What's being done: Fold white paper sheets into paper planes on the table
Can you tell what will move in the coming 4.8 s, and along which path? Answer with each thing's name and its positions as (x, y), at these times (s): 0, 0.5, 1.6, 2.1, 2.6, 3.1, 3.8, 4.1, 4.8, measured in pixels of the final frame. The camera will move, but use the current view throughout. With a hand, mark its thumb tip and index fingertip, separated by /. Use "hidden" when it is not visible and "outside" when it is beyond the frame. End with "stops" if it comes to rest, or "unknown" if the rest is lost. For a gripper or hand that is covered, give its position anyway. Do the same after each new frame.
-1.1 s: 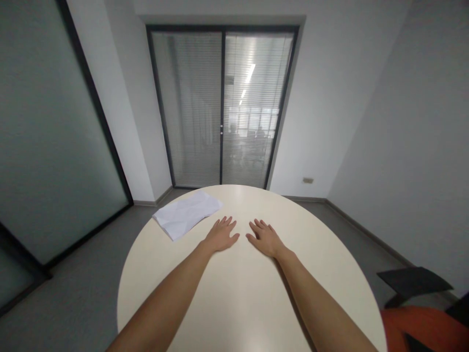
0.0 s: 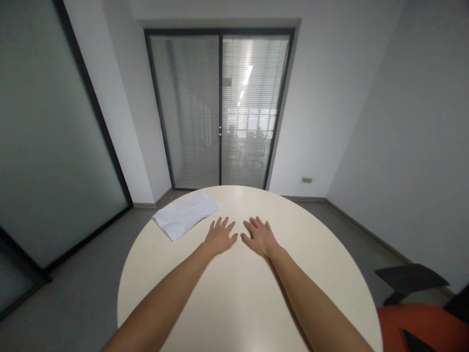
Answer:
white paper sheet: (187, 213) (187, 213) (187, 213) (187, 213) (185, 213) (188, 213) (222, 218) (240, 232) (251, 247)
left hand: (236, 236)/(234, 224) (235, 235)/(233, 224) (233, 234)/(232, 224) (229, 230)/(229, 221) (194, 221)/(196, 214) (200, 220)/(199, 223) (231, 234)/(229, 238) (247, 246)/(245, 249) (241, 245)/(238, 231)

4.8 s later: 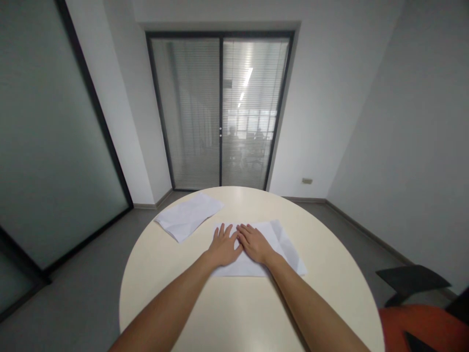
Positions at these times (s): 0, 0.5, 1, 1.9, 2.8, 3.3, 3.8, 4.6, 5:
white paper sheet: (253, 247) (246, 247) (246, 246) (247, 240) (247, 240) (253, 246) (249, 252) (250, 255) (255, 227)
left hand: (243, 245)/(240, 232) (236, 238)/(230, 226) (223, 229)/(214, 218) (238, 238)/(234, 227) (237, 238)/(234, 227) (239, 238)/(235, 241) (236, 241)/(237, 234) (235, 242)/(232, 230) (227, 228)/(227, 215)
right hand: (239, 235)/(237, 228) (251, 234)/(257, 224) unknown

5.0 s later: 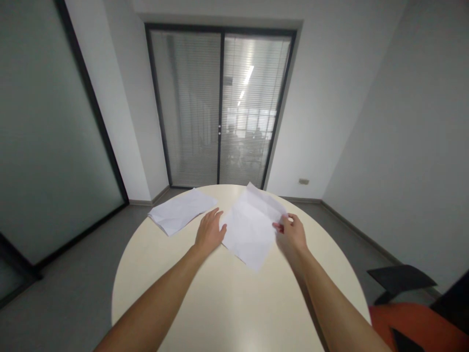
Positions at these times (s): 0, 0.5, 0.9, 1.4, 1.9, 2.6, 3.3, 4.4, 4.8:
white paper sheet: (251, 225) (245, 217) (240, 235) (238, 239) (242, 239) (241, 250) (235, 237) (238, 228) (236, 229)
left hand: (223, 225)/(223, 213) (208, 203)/(214, 204) (218, 218)/(216, 215) (215, 218)/(211, 213) (218, 221)/(218, 215) (236, 247)/(238, 228) (229, 234)/(229, 225) (235, 246)/(235, 232) (234, 241)/(234, 233)
right hand: (282, 213)/(282, 215) (273, 213)/(276, 212) (264, 222)/(257, 226) (262, 226)/(258, 231) (264, 223)/(264, 214) (250, 232)/(248, 221) (247, 244)/(243, 233) (256, 261)/(250, 246) (255, 250)/(261, 253)

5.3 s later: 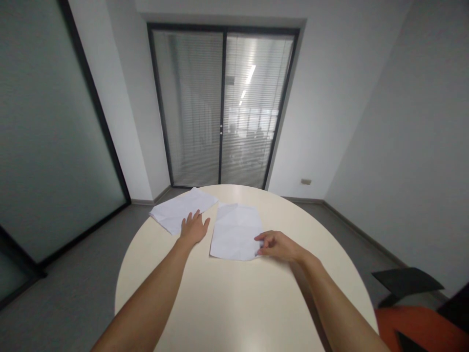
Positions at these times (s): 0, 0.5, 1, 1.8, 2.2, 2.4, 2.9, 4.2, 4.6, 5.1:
white paper sheet: (237, 231) (238, 231) (240, 230) (241, 229) (243, 229) (243, 229) (243, 228) (244, 225) (243, 226) (241, 228)
left hand: (208, 219)/(203, 217) (232, 231)/(233, 224) (233, 249)/(235, 244) (228, 230)/(226, 229) (226, 236)/(222, 238) (225, 232)/(221, 236) (223, 225)/(221, 228) (223, 228)/(222, 215) (222, 229)/(222, 218) (219, 229)/(221, 225)
right hand: (259, 253)/(265, 255) (258, 249)/(264, 253) (261, 237)/(265, 244) (264, 235)/(265, 239) (266, 232)/(271, 239) (266, 232)/(271, 238) (264, 232)/(269, 236) (266, 230)/(266, 228) stops

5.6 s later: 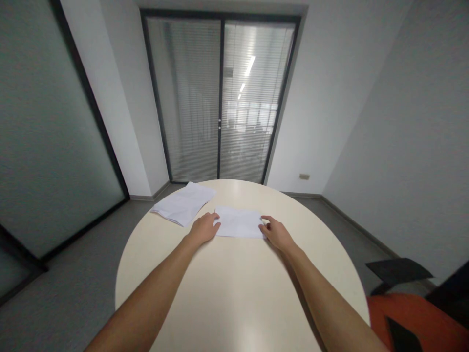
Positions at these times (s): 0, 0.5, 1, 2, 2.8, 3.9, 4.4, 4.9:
white paper sheet: (239, 223) (241, 226) (240, 231) (246, 236) (244, 236) (243, 236) (240, 236) (239, 237)
left hand: (218, 223)/(219, 219) (237, 235)/(235, 223) (240, 239)/(240, 226) (240, 237)/(237, 224) stops
right hand: (261, 225)/(261, 218) (261, 227)/(259, 220) (242, 233)/(239, 224) (253, 230)/(257, 220) (250, 231)/(249, 223) (247, 231)/(245, 225) (241, 237)/(241, 224) (241, 236)/(242, 223)

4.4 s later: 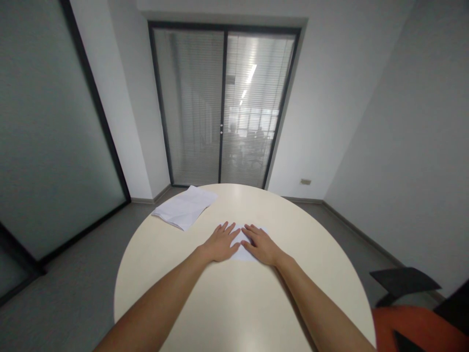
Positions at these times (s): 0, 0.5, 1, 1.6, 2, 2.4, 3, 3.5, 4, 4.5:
right hand: (243, 242)/(242, 229) (242, 242)/(244, 228) (243, 242)/(241, 229) (254, 236)/(254, 228) (244, 249)/(243, 232) (245, 248)/(243, 232) (252, 240)/(248, 233) (251, 243)/(245, 235) stops

